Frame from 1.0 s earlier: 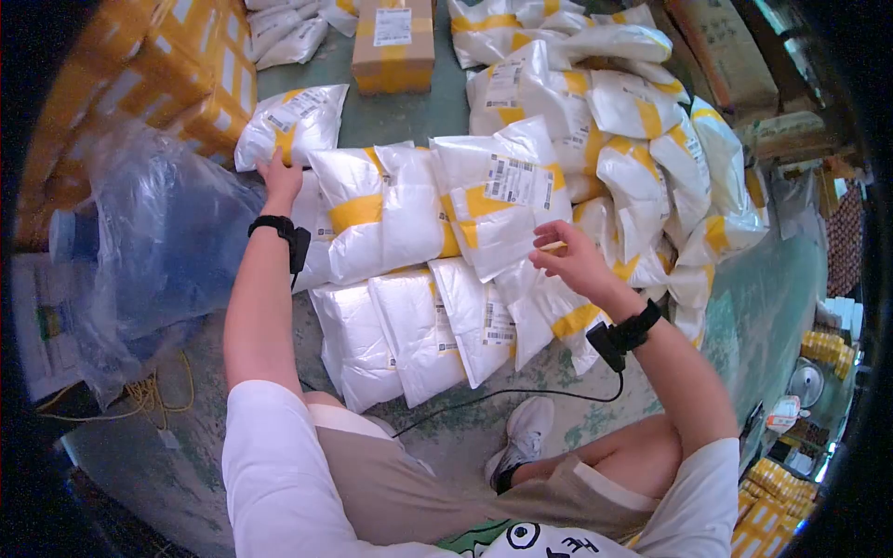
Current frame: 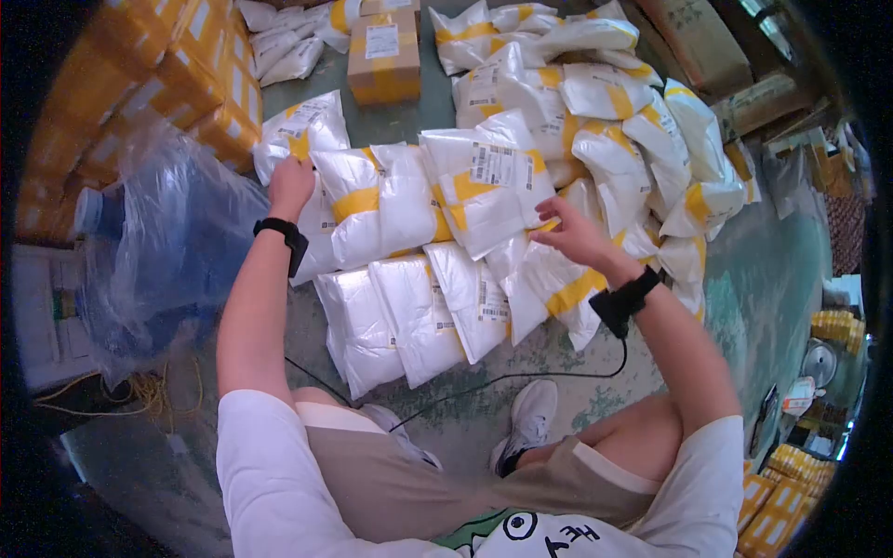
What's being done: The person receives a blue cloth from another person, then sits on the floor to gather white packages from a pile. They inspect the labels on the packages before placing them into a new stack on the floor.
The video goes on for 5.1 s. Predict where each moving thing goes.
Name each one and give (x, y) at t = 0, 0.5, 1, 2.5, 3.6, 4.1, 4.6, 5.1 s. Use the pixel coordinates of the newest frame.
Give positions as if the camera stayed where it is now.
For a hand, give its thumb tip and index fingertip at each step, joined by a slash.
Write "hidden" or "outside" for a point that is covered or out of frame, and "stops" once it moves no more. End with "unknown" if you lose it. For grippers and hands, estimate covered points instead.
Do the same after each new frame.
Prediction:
left hand: (308, 160)/(297, 165) (481, 225)/(466, 233) (474, 230)/(462, 234) (186, 546)/(201, 548) (246, 321)/(255, 321) (220, 300)/(246, 267) unknown
right hand: (532, 238)/(541, 214) (550, 219)/(556, 190) (564, 226)/(566, 199) (615, 367)/(577, 373) (550, 434)/(542, 427) (578, 474)/(562, 488) (614, 480)/(567, 490) unknown

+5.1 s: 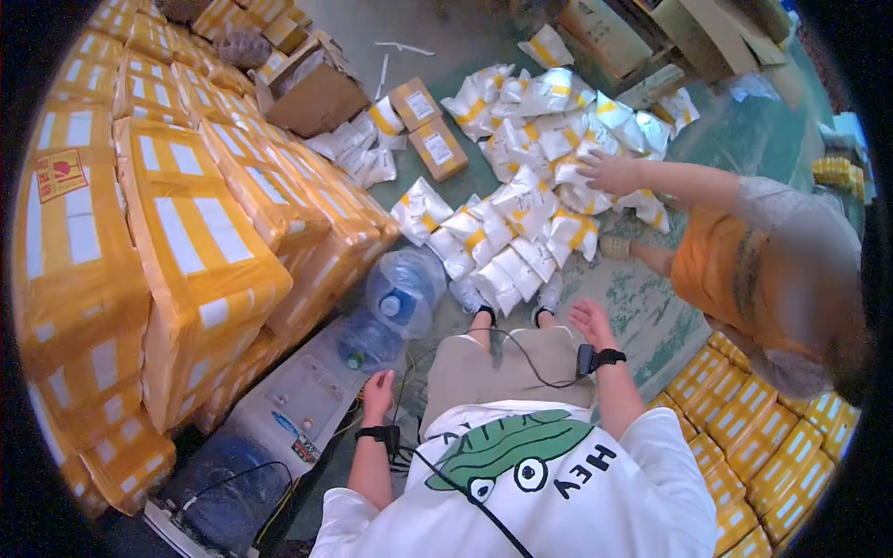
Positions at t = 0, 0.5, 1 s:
left hand: (392, 373)/(391, 375) (356, 362)/(360, 364) (379, 366)/(382, 369)
right hand: (584, 300)/(581, 297) (616, 328)/(609, 328) (622, 342)/(615, 341)

